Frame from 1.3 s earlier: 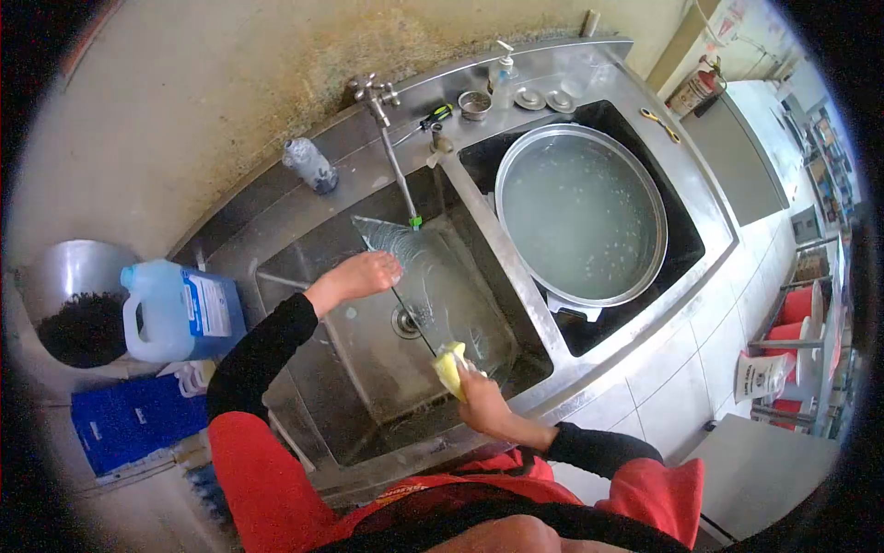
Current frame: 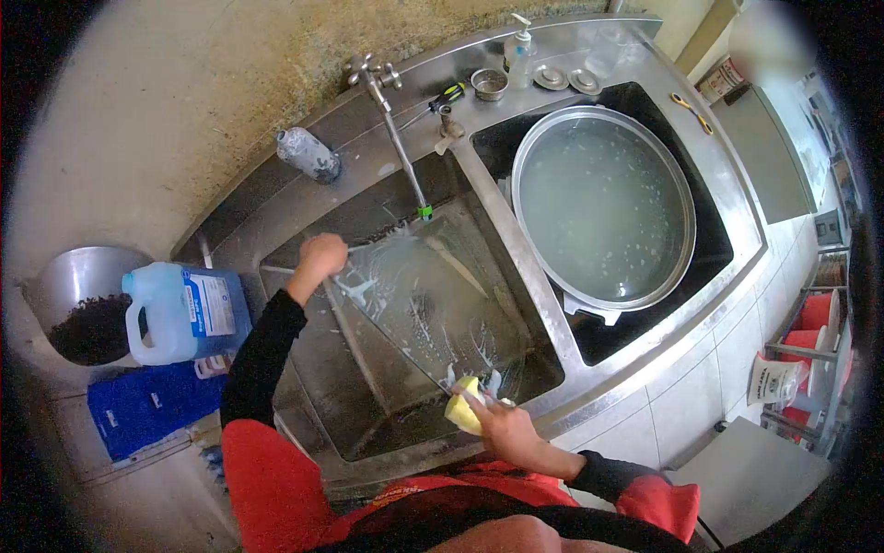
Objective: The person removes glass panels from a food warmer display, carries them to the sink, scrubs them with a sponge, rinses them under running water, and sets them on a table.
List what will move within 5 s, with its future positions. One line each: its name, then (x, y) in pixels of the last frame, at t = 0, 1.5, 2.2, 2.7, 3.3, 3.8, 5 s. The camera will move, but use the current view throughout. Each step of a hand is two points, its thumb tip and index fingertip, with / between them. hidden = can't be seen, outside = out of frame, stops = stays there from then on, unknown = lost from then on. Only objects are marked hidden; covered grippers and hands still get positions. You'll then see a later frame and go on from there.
clear glass panel: (421, 307) (369, 324) (400, 294) (391, 295) (394, 301) (399, 315) (403, 302)
yellow sponge: (466, 406) (372, 272) (474, 316) (469, 296) (460, 254) (416, 280) (344, 303)
left hand: (337, 255)/(336, 254) (312, 377)/(307, 381) (309, 365)/(310, 374) (321, 373)/(324, 375) (348, 388)/(351, 395) (371, 393)/(375, 393) (380, 380)/(383, 382)
right hand: (486, 422)/(467, 385) (365, 256)/(346, 260) (457, 313)/(459, 305) (458, 298)/(453, 297) (449, 263)/(463, 248) (400, 300)/(399, 294) (361, 283)/(364, 282)

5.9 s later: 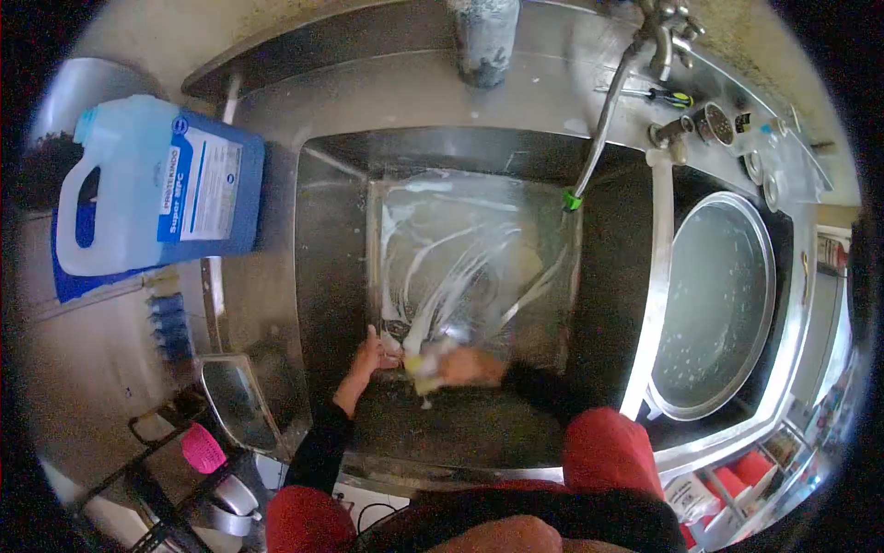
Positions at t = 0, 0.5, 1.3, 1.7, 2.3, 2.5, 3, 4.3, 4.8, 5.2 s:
clear glass panel: (470, 279) (470, 285) (474, 281) (473, 279) (455, 272) (474, 281) (475, 289) (474, 284) (481, 294) (486, 297)
yellow sponge: (421, 366) (432, 379) (550, 332) (491, 190) (287, 314) (230, 401) stops
metal tap cross handle: (663, 11) (663, 11) (663, 11) (663, 11) (663, 11) (663, 11) outside (673, 11) stops
left hand: (376, 326)/(393, 343) (371, 322)/(400, 341) (389, 323)/(394, 340) (402, 341)/(400, 345) (408, 345)/(406, 341) (406, 341)/(409, 337) (403, 314)/(409, 314) (394, 292)/(404, 311) (400, 300)/(416, 325) (406, 305)/(421, 322)
right hand: (435, 355)/(433, 348) (446, 390)/(446, 386) (520, 321)/(524, 320) (467, 191)/(478, 191) (274, 376)/(249, 359) (222, 386)/(199, 349) outside/(655, 3) (553, 209)/(553, 205) (555, 228)/(540, 224) (540, 257)/(541, 247)

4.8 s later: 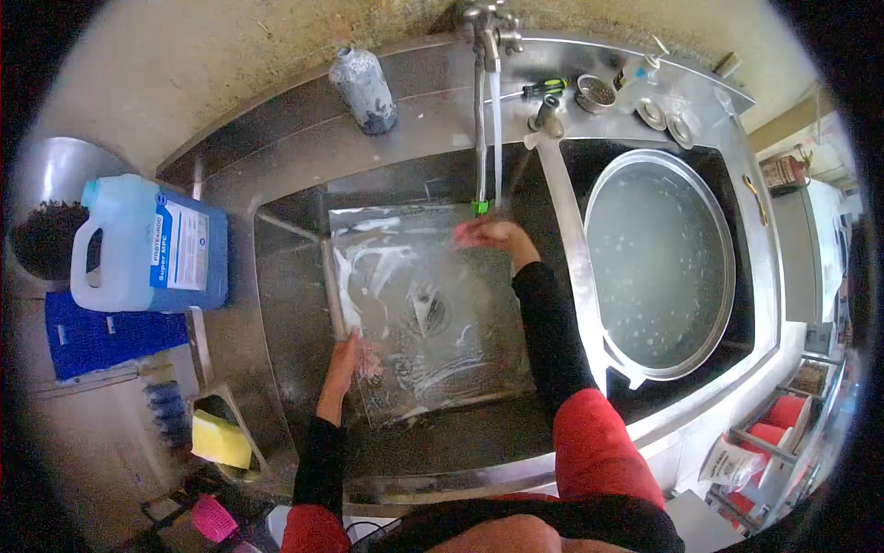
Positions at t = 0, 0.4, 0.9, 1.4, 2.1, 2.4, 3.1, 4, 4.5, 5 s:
clear glass panel: (425, 311) (430, 312) (444, 316) (445, 315) (442, 312) (442, 312) (451, 308) (461, 331) (473, 325) (475, 318)
left hand: (355, 329)/(375, 351) (358, 330)/(378, 346) (365, 336)/(385, 344) (368, 326)/(386, 319) (367, 324)/(387, 317) (366, 321)/(387, 315) (376, 319)/(396, 316) (403, 315)/(430, 317) (495, 117)/(497, 111) (518, 111)/(517, 126)
right hand: (468, 232)/(457, 234) (460, 260)/(462, 253) (643, 284)/(629, 282) (661, 251)/(648, 236) (526, 325)/(503, 302) (653, 299)/(644, 294) (647, 248)/(650, 238) (426, 416)/(440, 361) (424, 410)/(436, 365) (428, 416)/(438, 364)

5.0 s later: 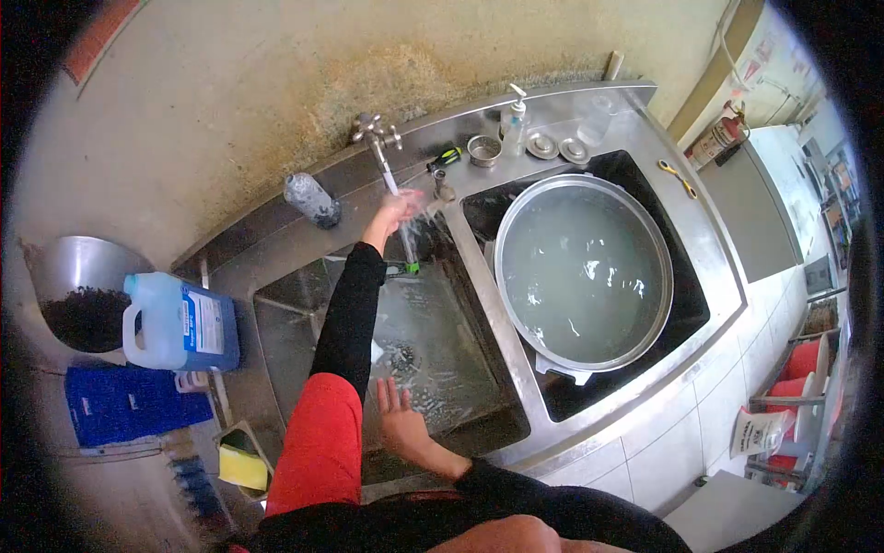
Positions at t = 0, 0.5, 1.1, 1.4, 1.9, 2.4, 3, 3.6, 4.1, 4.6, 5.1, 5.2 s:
clear glass panel: (407, 346) (404, 355) (419, 347) (419, 349) (405, 357) (379, 373) (358, 366) (340, 337) (350, 352) (363, 357) (389, 356) (391, 358)
left hand: (416, 190)/(417, 201) (346, 334)/(362, 326) (372, 335)/(384, 326) (356, 272)/(352, 268) (333, 285)/(330, 286) (291, 375)/(285, 376) (310, 412)/(309, 405) (305, 408)/(304, 409) (321, 428)/(325, 428) (320, 428)/(328, 429) (348, 423)/(354, 421) (352, 421)/(359, 420)
right hand: (388, 422)/(384, 380) (396, 429)/(389, 388) (434, 442)/(424, 401) (442, 438)/(429, 399) (436, 451)/(420, 415) (449, 446)/(410, 423) (398, 317)/(366, 326) (337, 297)/(327, 302) (322, 322)/(319, 323) (375, 303)/(365, 286) (579, 304)/(557, 307) (533, 314)/(511, 326)

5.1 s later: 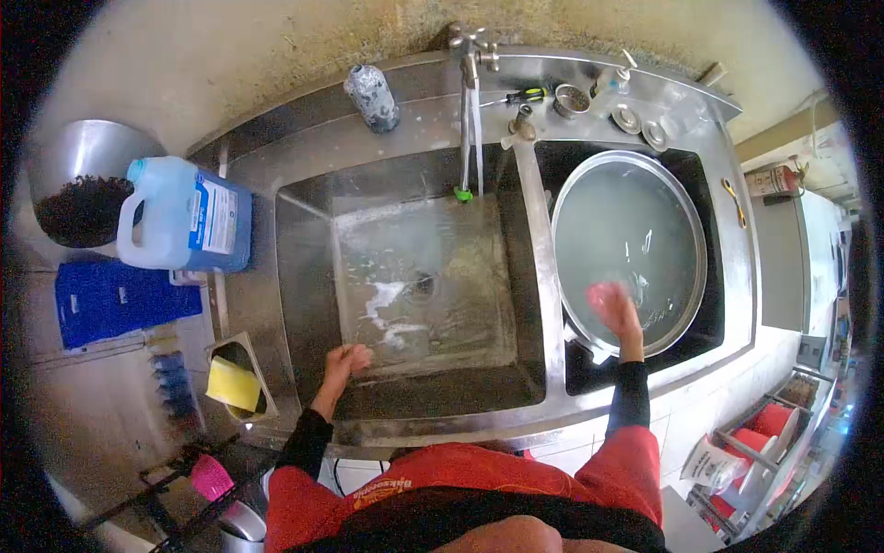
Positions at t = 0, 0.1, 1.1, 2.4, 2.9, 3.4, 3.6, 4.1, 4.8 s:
clear glass panel: (414, 283) (416, 286) (415, 285) (426, 291) (421, 288) (492, 292) (495, 293) (497, 283) (501, 283)
left hand: (356, 348)/(362, 347) (361, 347)/(367, 346) (357, 326)/(374, 340) (401, 347)/(400, 319) (436, 344)/(438, 321) (527, 339)/(499, 290) (537, 336)/(511, 281) (543, 350)/(513, 311) (552, 345)/(522, 298)
right hand: (621, 285)/(600, 281) (586, 285)/(559, 289) (530, 288)/(515, 273) (601, 289)/(581, 292) (604, 273)/(601, 266) (556, 286)/(544, 313) (520, 312)/(518, 330) (604, 295)/(589, 295) (610, 286)/(598, 284)

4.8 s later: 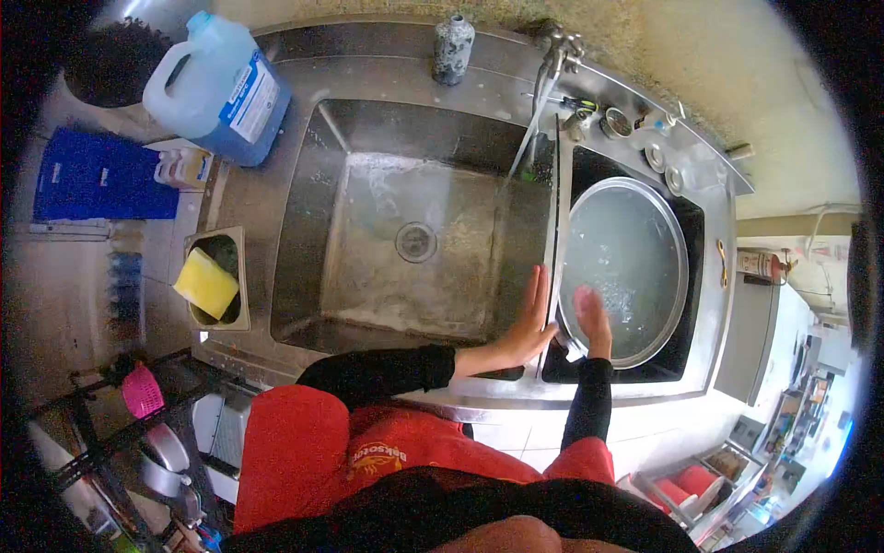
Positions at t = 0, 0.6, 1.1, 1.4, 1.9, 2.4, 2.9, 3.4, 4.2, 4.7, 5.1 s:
clear glass panel: (525, 249) (523, 234) (527, 237) (532, 225) (532, 243) (457, 228) (427, 241) (449, 234) (428, 224) (422, 223) (423, 230)
left hand: (554, 320)/(543, 267) (557, 210)/(539, 181) (563, 156)/(549, 122) (561, 217)/(551, 174) (569, 166)/(553, 125) (469, 256)/(460, 236) (394, 254)/(394, 250) (412, 254)/(412, 247) (375, 263)/(377, 256) (365, 257)/(367, 256) (376, 242)/(379, 240)
right hand: (600, 293)/(589, 289) (612, 269)/(616, 267) (599, 165)/(574, 162) (614, 261)/(614, 256) (602, 171)/(578, 159) (607, 299)/(596, 290) (619, 263)/(613, 251) (568, 216)/(549, 208) (509, 166)/(513, 163) (494, 189)/(491, 195) (481, 269)/(480, 279)

